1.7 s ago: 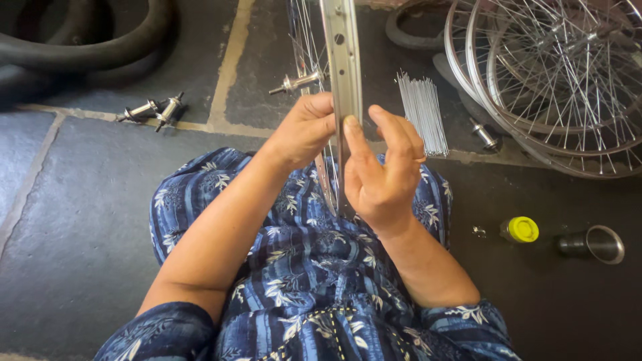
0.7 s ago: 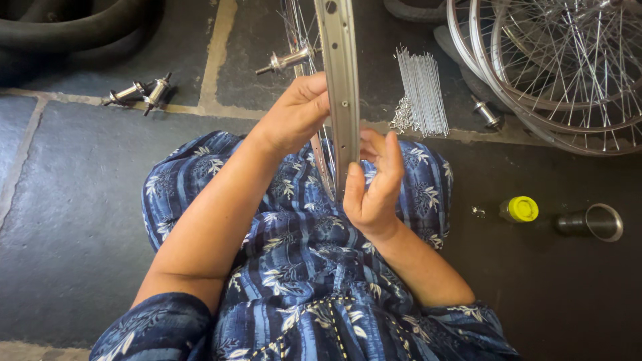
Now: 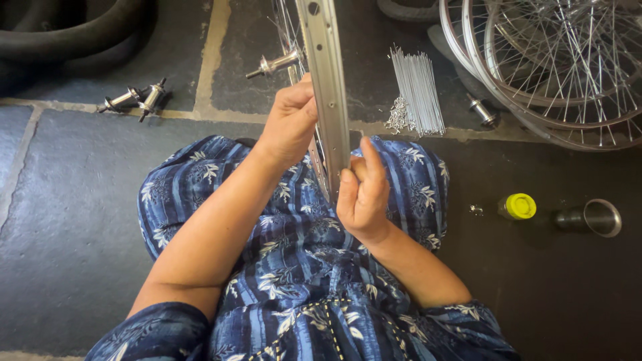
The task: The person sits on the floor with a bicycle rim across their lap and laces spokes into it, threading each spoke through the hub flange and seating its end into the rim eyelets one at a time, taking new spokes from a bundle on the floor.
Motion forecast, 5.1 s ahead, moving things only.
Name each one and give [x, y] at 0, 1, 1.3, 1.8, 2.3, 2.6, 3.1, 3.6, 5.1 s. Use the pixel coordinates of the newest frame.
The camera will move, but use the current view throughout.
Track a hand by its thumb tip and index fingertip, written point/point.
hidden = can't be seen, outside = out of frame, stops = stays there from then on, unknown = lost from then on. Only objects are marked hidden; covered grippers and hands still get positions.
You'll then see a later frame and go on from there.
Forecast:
partly laced silver bicycle wheel: [296, 58] [301, 57] [303, 56] [301, 44] [277, 36] [292, 45] [292, 42] [277, 47] [286, 20]
left hand: [324, 99]/[339, 101] [328, 100]/[341, 95] [327, 103]/[341, 92] [306, 79]/[307, 40] [163, 74]/[149, 8] [178, 92]/[176, 35] [185, 99]/[183, 43] [199, 98]/[192, 41] [257, 63]/outside
right hand: [348, 172]/[370, 140] [349, 173]/[369, 141] [350, 172]/[370, 140] [320, 145]/[337, 109] [306, 95]/[299, 81] [338, 30]/[339, 31] outside/[331, 4] [269, 19]/outside [274, 27]/[269, 19]

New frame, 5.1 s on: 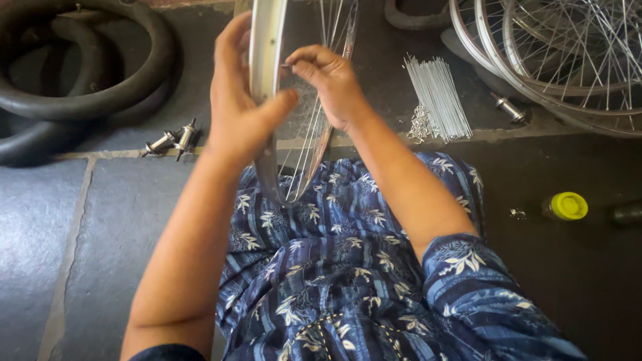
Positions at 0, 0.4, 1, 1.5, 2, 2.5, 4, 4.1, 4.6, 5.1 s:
partly laced silver bicycle wheel: [306, 62] [323, 77] [317, 56] [314, 53] [324, 75] [332, 92] [334, 95] stops
small silver spoke nipple: hidden hidden hidden hidden hidden [366, 224] [367, 229] [369, 237] [429, 160] [400, 142]
left hand: [285, 107]/[259, 48] [267, 166]/[268, 136] [271, 169]/[264, 139] [283, 160]/[281, 125] [360, 138]/[357, 99] [371, 149]/[385, 143] [382, 148]/[385, 153] [382, 149]/[385, 153] [388, 138]/[392, 137] [385, 138]/[390, 134]
right hand: [295, 67]/[290, 61] [396, 73]/[393, 66] [408, 116]/[405, 117] [384, 105]/[383, 104] [343, 212]/[339, 206] [370, 227]/[368, 219] [369, 232]/[368, 227] [377, 237]/[374, 231] [433, 163]/[440, 156] [402, 141]/[409, 138]

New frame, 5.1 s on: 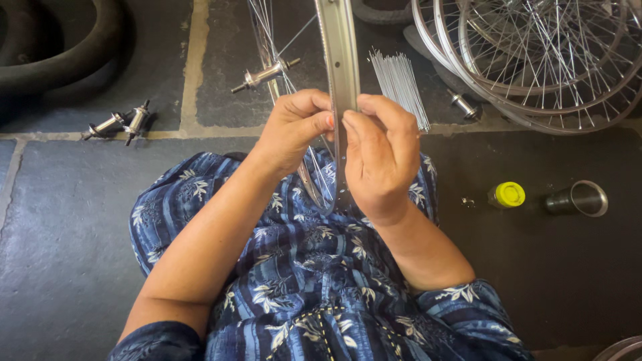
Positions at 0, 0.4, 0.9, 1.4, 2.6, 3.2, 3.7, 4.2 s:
partly laced silver bicycle wheel: [281, 68] [277, 68] [277, 68] [275, 68] [265, 74] [267, 78] [260, 48] [249, 46]
small silver spoke nipple: [343, 117] hidden hidden hidden [312, 126] hidden hidden hidden
left hand: [333, 117]/[339, 113] [331, 114]/[337, 109] [314, 120]/[325, 110] [309, 122]/[326, 109] [306, 120]/[320, 122] [289, 122]/[304, 84] [219, 72]/[220, 29] [134, 79]/[119, 17]
right hand: [347, 117]/[351, 112] [340, 117]/[344, 111] [335, 142]/[323, 122] [338, 147]/[321, 123] [311, 194]/[349, 152] [306, 196]/[334, 157] [257, 190]/[263, 149] [293, 160]/[290, 154]

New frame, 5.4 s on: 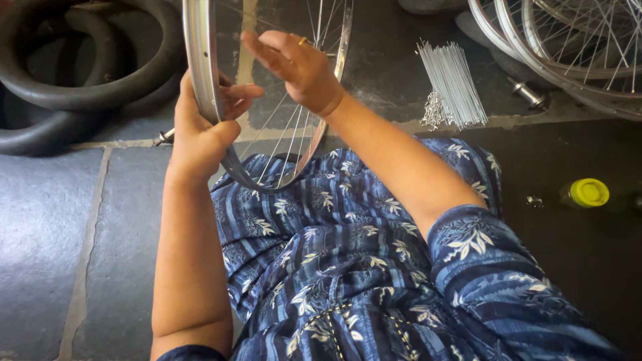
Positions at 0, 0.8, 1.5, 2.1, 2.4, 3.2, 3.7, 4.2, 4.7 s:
partly laced silver bicycle wheel: [296, 52] [310, 52] [318, 56] [333, 51] [325, 40] [306, 33] [317, 40] [307, 72] [288, 49]
left hand: [231, 127]/[219, 73] [266, 146]/[255, 109] [282, 91]/[272, 43] [264, 161]/[245, 140] [262, 156]/[247, 134] [254, 148]/[243, 119] [306, 149]/[306, 120] [289, 147]/[282, 119] [257, 145]/[255, 120]
right hand: [282, 54]/[255, 34] [275, 40]/[274, 33] [287, 73]/[281, 62] [448, 95]/[445, 89] [436, 98]/[436, 99] [425, 93]/[424, 93] [388, 98]/[384, 95] [374, 138]/[370, 136] [319, 134]/[309, 123]

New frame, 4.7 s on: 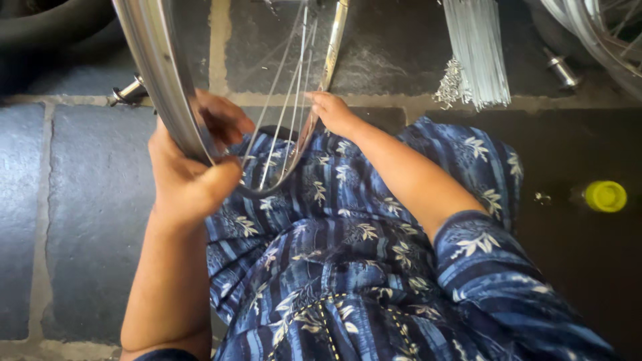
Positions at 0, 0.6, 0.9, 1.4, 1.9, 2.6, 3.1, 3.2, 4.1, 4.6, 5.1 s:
partly laced silver bicycle wheel: [276, 15] outside outside outside outside [335, 64] [340, 69] [342, 67] [339, 81] [358, 97] [362, 93]
small silver spoke nipple: hidden [263, 66] hidden hidden hidden [376, 248] [384, 259] [388, 262] [421, 243] [463, 219] hidden
left hand: [229, 163]/[224, 128] [216, 174]/[213, 141] [221, 180]/[215, 151] [223, 183]/[220, 153] [275, 147]/[274, 111] [405, 165]/[433, 158] [420, 162]/[419, 161] [419, 168]/[417, 167] [401, 144]/[407, 140] [405, 153]/[410, 147] [407, 142]/[420, 132]
right hand: [312, 108]/[300, 93] [291, 82]/[274, 67] [273, 75]/[260, 69] [287, 90]/[288, 88] [325, 124]/[327, 121] [377, 241]/[377, 234] [382, 248]/[382, 240] [384, 249]/[384, 244] [449, 237]/[454, 230] [449, 183]/[470, 191] [435, 167]/[453, 178]

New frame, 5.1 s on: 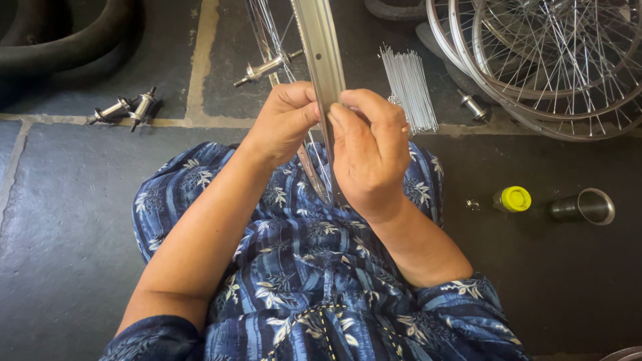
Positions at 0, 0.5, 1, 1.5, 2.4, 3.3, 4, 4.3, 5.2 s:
partly laced silver bicycle wheel: [283, 61] [280, 61] [278, 60] [273, 63] [276, 63] [276, 62] [277, 62] [281, 58] [256, 32]
left hand: [322, 106]/[334, 104] [321, 102]/[335, 103] [317, 101]/[330, 101] [322, 110]/[335, 99] [317, 112]/[335, 96] [316, 109]/[329, 105] [315, 107]/[324, 110] [314, 108]/[325, 100] [236, 87]/[223, 20]
right hand: [332, 109]/[335, 104] [329, 106]/[334, 102] [329, 108]/[328, 100] [340, 130]/[330, 108] [345, 132]/[347, 108] [339, 162]/[368, 135] [341, 164]/[363, 132] [340, 163]/[358, 132] [296, 154]/[304, 123]

